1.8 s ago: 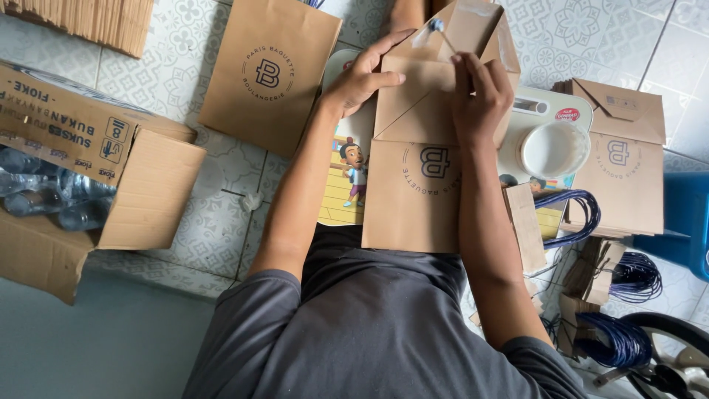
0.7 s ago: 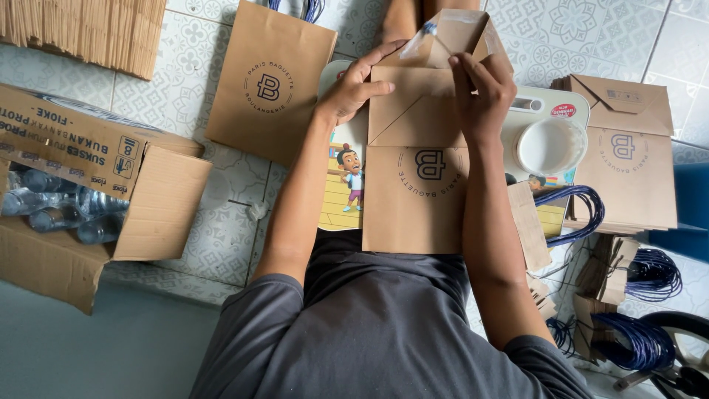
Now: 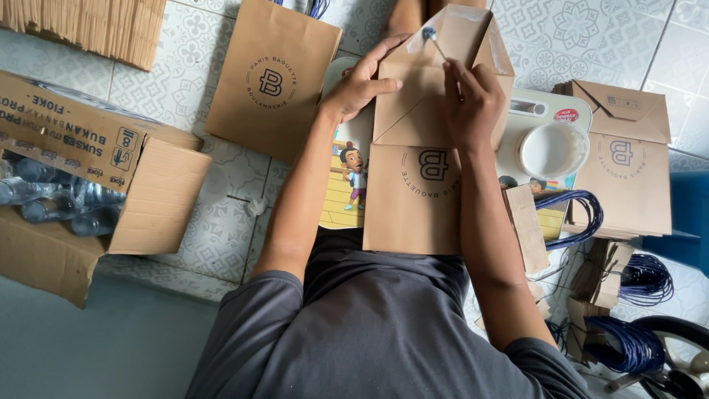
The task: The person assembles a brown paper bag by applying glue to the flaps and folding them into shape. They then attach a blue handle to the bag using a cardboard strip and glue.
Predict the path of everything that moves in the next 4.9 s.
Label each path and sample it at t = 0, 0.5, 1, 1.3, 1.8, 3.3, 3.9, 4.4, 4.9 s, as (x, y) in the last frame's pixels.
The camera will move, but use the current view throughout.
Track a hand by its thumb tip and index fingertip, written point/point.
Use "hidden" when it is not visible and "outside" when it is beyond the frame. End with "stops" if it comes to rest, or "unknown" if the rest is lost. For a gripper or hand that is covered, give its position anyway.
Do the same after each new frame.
blue-tipped glue applicator stick: (439, 49) (409, 68) (407, 71) (409, 70) (422, 64) (413, 66) (429, 60) (479, 49) (449, 90)
right hand: (449, 67)/(446, 63) (424, 81)/(423, 77) (422, 81)/(422, 74) (426, 81)/(425, 78) (435, 75)/(435, 72) (426, 77)/(426, 72) (443, 71)/(440, 70) (492, 63)/(488, 66) (465, 97)/(461, 100)

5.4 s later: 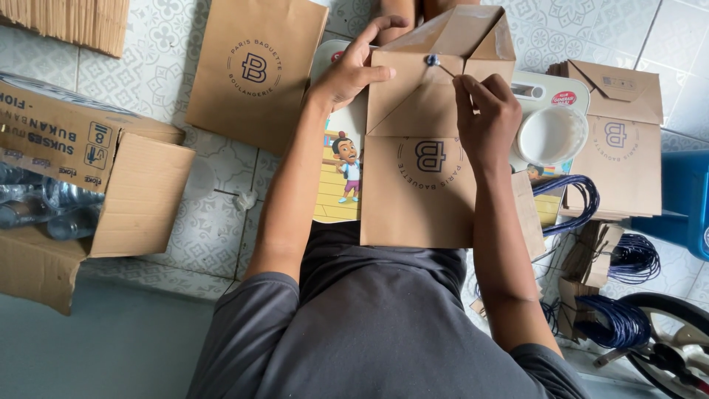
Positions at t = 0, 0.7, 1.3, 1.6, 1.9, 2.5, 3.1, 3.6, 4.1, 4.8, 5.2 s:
brown paper bag: (424, 130) (427, 129) (429, 128) (429, 129) (428, 127) (425, 128) (428, 129) (431, 138) (428, 147) stops
blue-tipped glue applicator stick: (445, 70) (461, 80) (461, 85) (467, 80) (467, 72) (460, 72) (469, 96) (465, 121) (440, 135) (447, 133) (463, 126)
left hand: (393, 75)/(407, 24) (394, 72)/(403, 21) (395, 71)/(404, 23) (394, 72)/(404, 24) (395, 71)/(402, 23) (394, 74)/(403, 23) (389, 77)/(411, 20) (438, 5)/(447, 20) (453, 81)/(468, 68) (482, 91)/(501, 68) (462, 129)/(479, 88)
right hand: (459, 80)/(456, 86) (472, 93)/(467, 95) (474, 99)/(469, 98) (476, 92)/(476, 93) (476, 83)/(481, 95) (463, 84)/(465, 90) (485, 111)/(476, 113) (480, 131)/(465, 138) (460, 142)/(449, 147) (469, 141)/(455, 146) (483, 137)/(465, 147)

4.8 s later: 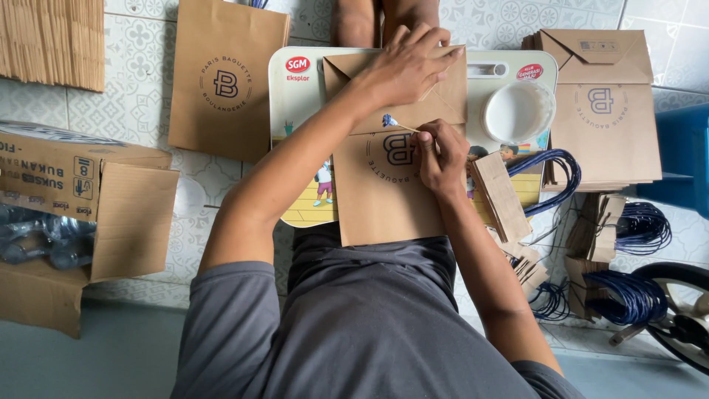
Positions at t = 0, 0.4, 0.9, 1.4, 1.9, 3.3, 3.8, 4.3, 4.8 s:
blue-tipped glue applicator stick: (404, 126) (418, 117) (434, 95) (428, 92) (439, 91) (445, 91) stops
left hand: (444, 78)/(461, 52) (426, 120)/(438, 75) (386, 123)/(385, 86) (376, 138)/(382, 99) (416, 126)/(424, 89) (368, 126)/(366, 96) (377, 139)/(373, 109) (396, 96)/(429, 83) (410, 125)/(420, 103)
right hand: (425, 132)/(416, 138) (437, 126)/(426, 138) (452, 110)/(438, 122) (445, 107)/(433, 120) (455, 107)/(442, 122) (462, 107)/(449, 123) stops

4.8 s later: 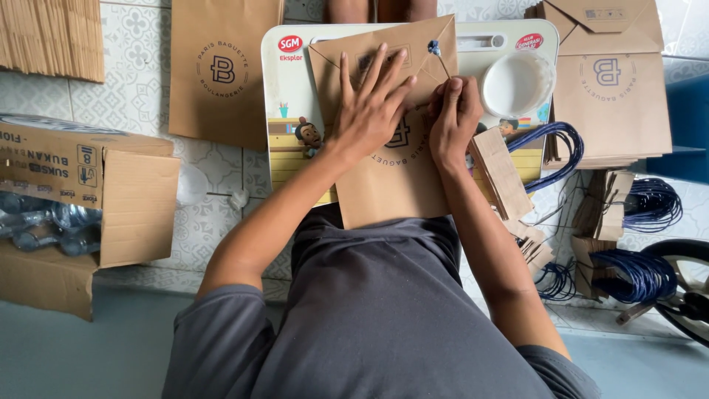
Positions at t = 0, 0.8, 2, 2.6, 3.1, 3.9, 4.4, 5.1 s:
brown paper bag: (390, 124) (387, 113) (368, 104) (355, 97) (356, 105) stops
blue-tipped glue applicator stick: (443, 63) (467, 85) (518, 145) (526, 148) (491, 141) (524, 92) stops
blue handle with cardboard strip: hidden hidden (510, 161) (502, 159) (469, 130) (412, 60) (412, 63) (409, 69)
left hand: (407, 102)/(416, 78) (359, 29)/(354, 27) (370, 174)/(378, 138) (389, 165)/(388, 130) (448, 122)/(466, 114) (392, 69)/(393, 63) (389, 71)/(392, 63) (365, 55)/(386, 70)
right hand: (459, 79)/(444, 94) (479, 105)/(460, 112) (499, 184)/(530, 175) (508, 176)/(537, 175) (472, 160)/(516, 157) (540, 102)/(538, 97) (546, 104)/(540, 103) (542, 112)/(536, 107)

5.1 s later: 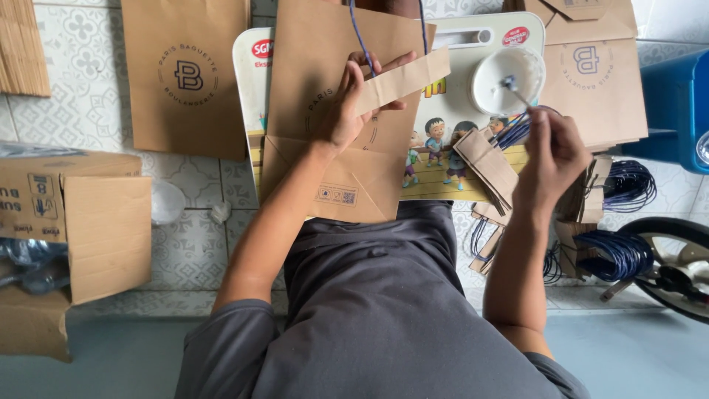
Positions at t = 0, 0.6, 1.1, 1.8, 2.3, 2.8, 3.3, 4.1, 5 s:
blue-tipped glue applicator stick: (520, 95) (406, 98) (428, 85) (392, 104) (524, 95) (528, 98) (515, 100) (456, 94) (387, 100)
left hand: (353, 63)/(374, 77) (347, 65)/(376, 79) (341, 71)/(374, 80) (336, 72)/(372, 79) (340, 61)/(373, 72) (341, 56)/(374, 70) (341, 57)/(374, 70) (339, 59)/(373, 68) (332, 63)/(369, 71)
right hand: (536, 113)/(529, 108) (431, 111)/(428, 107) (443, 105)/(438, 102) (417, 116)/(410, 116) (538, 112)/(535, 110) (542, 109)/(538, 111) (533, 111)/(531, 109) (474, 112)/(471, 109) (408, 112)/(405, 109)

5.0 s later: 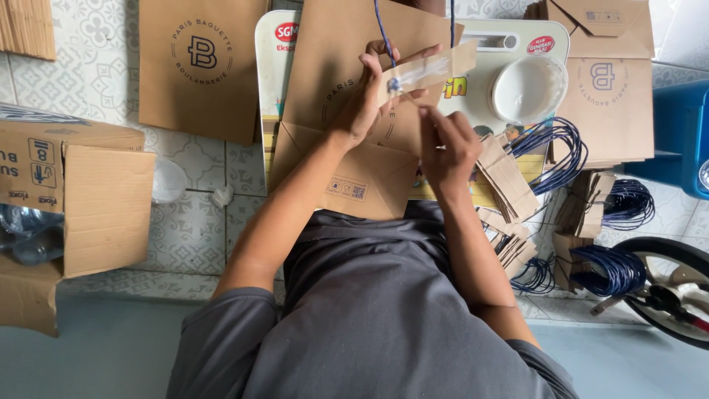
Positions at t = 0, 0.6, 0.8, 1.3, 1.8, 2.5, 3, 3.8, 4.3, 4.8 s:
blue-tipped glue applicator stick: (409, 96) (411, 91) (425, 90) (459, 78) (442, 82) (393, 99) (405, 96) (455, 82) (438, 83) (474, 68)
left hand: (361, 52)/(395, 65) (357, 53)/(393, 64) (355, 50)/(390, 65) (354, 43)/(390, 60) (355, 40)/(388, 60) (353, 51)/(394, 52) (354, 52)/(395, 60) (348, 40)/(385, 59) stops
right hand: (429, 110)/(426, 107) (429, 108)/(427, 104) (440, 109)/(438, 112) (472, 93)/(468, 96) (462, 97)/(461, 96) (413, 115)/(412, 109) (420, 110)/(418, 106) (465, 100)/(464, 98) (460, 97)/(458, 98) (481, 89)/(479, 85)

